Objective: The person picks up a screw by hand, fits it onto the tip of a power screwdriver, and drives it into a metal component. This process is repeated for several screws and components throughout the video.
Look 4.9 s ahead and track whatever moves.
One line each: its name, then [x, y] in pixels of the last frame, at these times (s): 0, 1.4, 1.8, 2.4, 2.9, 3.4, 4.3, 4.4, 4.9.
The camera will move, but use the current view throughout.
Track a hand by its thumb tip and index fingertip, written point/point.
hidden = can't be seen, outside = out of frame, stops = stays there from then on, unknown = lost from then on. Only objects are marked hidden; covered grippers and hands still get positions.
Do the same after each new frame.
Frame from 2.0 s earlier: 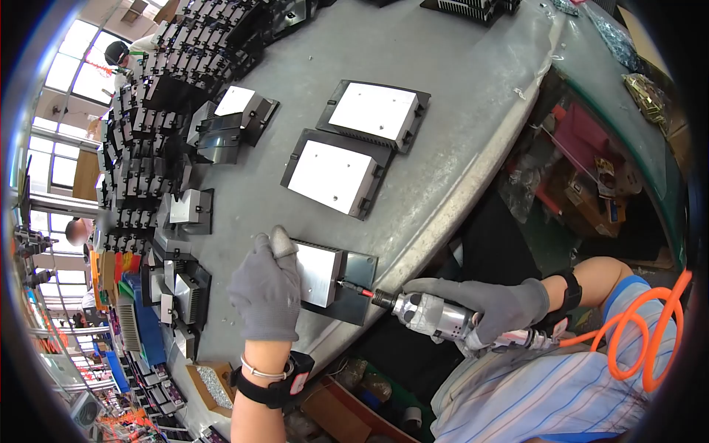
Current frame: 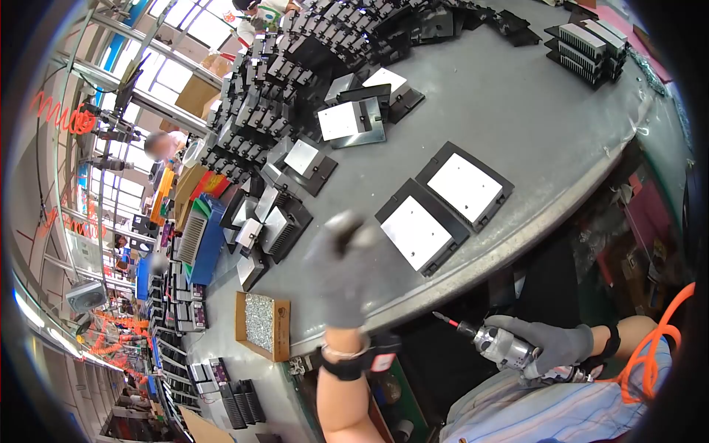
silver pneumatic screwdriver: [504, 348] [503, 342] [504, 336] [506, 336] [517, 340] [518, 337] [526, 329] [531, 305] [524, 300]
small screw: hidden hidden hidden hidden hidden [445, 292] [451, 280] [465, 252] [465, 244]
left hand: [372, 236]/[359, 214] [376, 277]/[364, 255] [409, 284]/[405, 269] [417, 278]/[419, 264] [448, 296]/[439, 279] [422, 280]/[429, 264] [451, 285]/[407, 255] [460, 279]/[401, 226] [454, 270]/[431, 208]
right hand: [525, 375]/[490, 321] [522, 371]/[481, 310] [529, 367]/[483, 304] [537, 365]/[488, 306] [549, 366]/[492, 313] [551, 364]/[497, 310] [563, 352]/[503, 300] [559, 340]/[508, 284] [548, 331]/[502, 278]

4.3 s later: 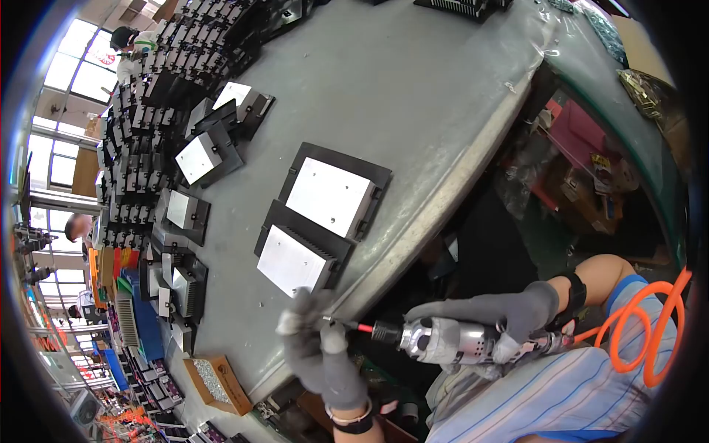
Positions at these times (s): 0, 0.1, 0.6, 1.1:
silver pneumatic screwdriver: [446, 341] [448, 308] [437, 305] [446, 298]
small screw: [328, 319] [342, 274] [340, 265] [341, 257]
left hand: [325, 331]/[280, 299] [343, 309]/[257, 272] [348, 287]/[294, 231] [337, 277]/[278, 228]
right hand: [502, 359]/[411, 311] [495, 343]/[414, 287] [477, 338]/[405, 282] [485, 335]/[417, 272]

